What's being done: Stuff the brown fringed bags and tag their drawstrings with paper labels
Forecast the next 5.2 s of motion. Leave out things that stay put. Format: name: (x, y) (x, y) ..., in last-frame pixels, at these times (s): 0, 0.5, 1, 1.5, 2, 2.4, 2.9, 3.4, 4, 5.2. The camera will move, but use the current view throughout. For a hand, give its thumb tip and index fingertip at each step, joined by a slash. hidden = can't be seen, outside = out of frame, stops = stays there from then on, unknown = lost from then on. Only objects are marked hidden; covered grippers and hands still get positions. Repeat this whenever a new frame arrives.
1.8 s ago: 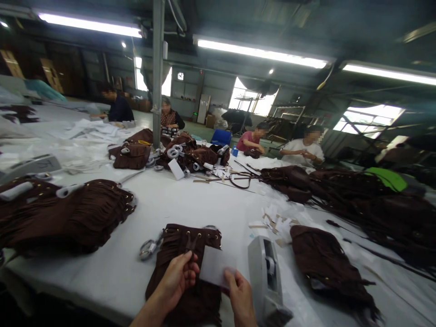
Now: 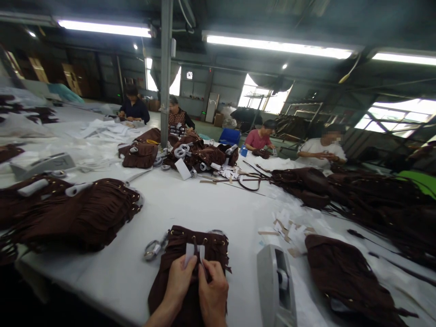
white paper label: (195, 254) (196, 252) (195, 258) (191, 264) (186, 257) (191, 256) (192, 262) (193, 258) stops
left hand: (199, 254)/(199, 261) (196, 251)/(196, 266) (195, 247)/(194, 262) (196, 256)/(196, 266) (193, 251)/(193, 252) (193, 250)/(194, 254) (195, 253)/(194, 256) (196, 249)/(196, 252) (193, 249)/(194, 252) (190, 251)/(195, 241)
right hand: (202, 265)/(199, 261) (194, 267)/(192, 257) (201, 254)/(201, 254) (189, 253)/(192, 261) (190, 247)/(189, 250) (193, 245)/(197, 250) (195, 248)/(200, 257) (200, 244)/(201, 257) (201, 240)/(200, 263) (193, 248)/(198, 259)

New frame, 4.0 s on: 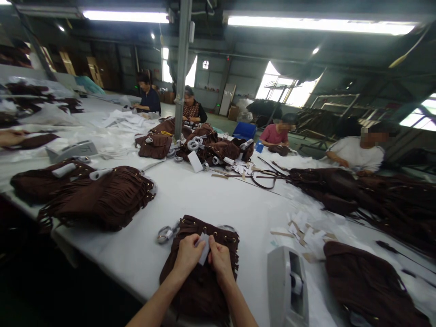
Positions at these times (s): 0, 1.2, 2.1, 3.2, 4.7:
white paper label: (203, 249) (206, 251) (208, 251) (208, 256) (202, 258)
left hand: (203, 242)/(204, 244) (200, 243)/(205, 234) (210, 246)/(209, 242) (203, 265)/(211, 246) (205, 256)/(203, 259)
right hand: (212, 234)/(210, 256) (204, 241)/(208, 251) (213, 244)/(207, 246) (212, 243)/(213, 254) outside

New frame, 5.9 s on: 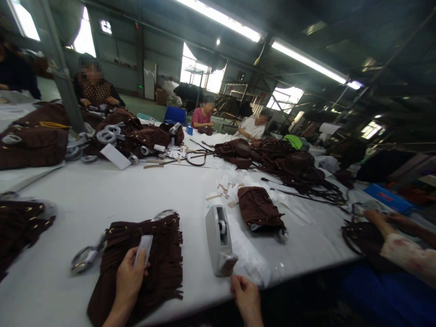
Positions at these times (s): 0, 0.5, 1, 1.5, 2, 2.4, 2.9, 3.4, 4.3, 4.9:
piece of clear tape: (231, 272) (166, 249) (143, 238) (144, 238) (145, 237) hidden hidden hidden hidden hidden
left hand: (144, 248)/(144, 251) (144, 245)/(147, 247) (143, 244)/(147, 246) (145, 246)/(148, 245) (146, 245)/(149, 245) (143, 245)/(148, 247) (142, 244)/(147, 247) (146, 245)/(150, 248) (145, 250)/(149, 243) (145, 258)/(147, 259)
right hand: (232, 274)/(230, 284) (168, 248)/(168, 254) (146, 236)/(150, 243) (146, 235)/(151, 243) (146, 235)/(154, 244) (150, 236)/(156, 243) (154, 235)/(154, 245) (142, 240)/(146, 244) (143, 236)/(146, 243) (156, 249)/(160, 237)

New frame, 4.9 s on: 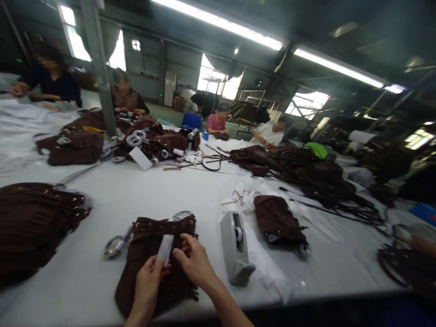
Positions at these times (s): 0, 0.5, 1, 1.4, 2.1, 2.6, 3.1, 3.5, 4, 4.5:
piece of clear tape: hidden hidden (247, 262) (250, 273) (210, 275) (164, 252) (164, 253) (166, 259) hidden hidden
left hand: (166, 254)/(167, 255) (166, 256)/(165, 256) (166, 257)/(165, 256) (166, 258)/(165, 256) (166, 252)/(167, 251) (166, 250)/(167, 248) (166, 251)/(168, 248) (163, 254)/(166, 252) (163, 253)/(164, 250) (160, 253)/(153, 249)
right hand: (178, 247)/(180, 236) (248, 255)/(244, 262) (248, 256)/(247, 263) (252, 280)/(250, 286) (210, 275)/(211, 282) (166, 247)/(166, 255) (168, 245)/(172, 253) (165, 250)/(172, 247) (167, 249)/(168, 257) (160, 249)/(157, 255)

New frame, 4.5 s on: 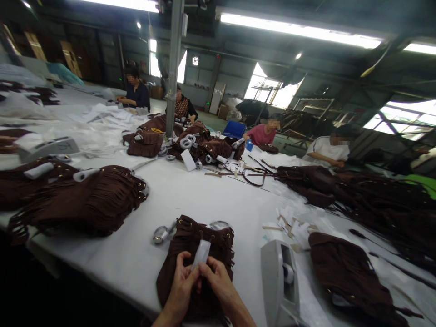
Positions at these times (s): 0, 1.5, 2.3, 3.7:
white paper label: (201, 255) (206, 255) (150, 256) (202, 279)
brown fringed bag: (196, 267) (196, 267) (179, 273) (201, 268)
left hand: (198, 263)/(191, 256) (194, 261)/(196, 255) (152, 260)/(154, 257) (196, 232)/(203, 220)
right hand: (200, 260)/(195, 264) (227, 251)/(223, 247) (208, 296)/(204, 271) (209, 237)/(206, 228)

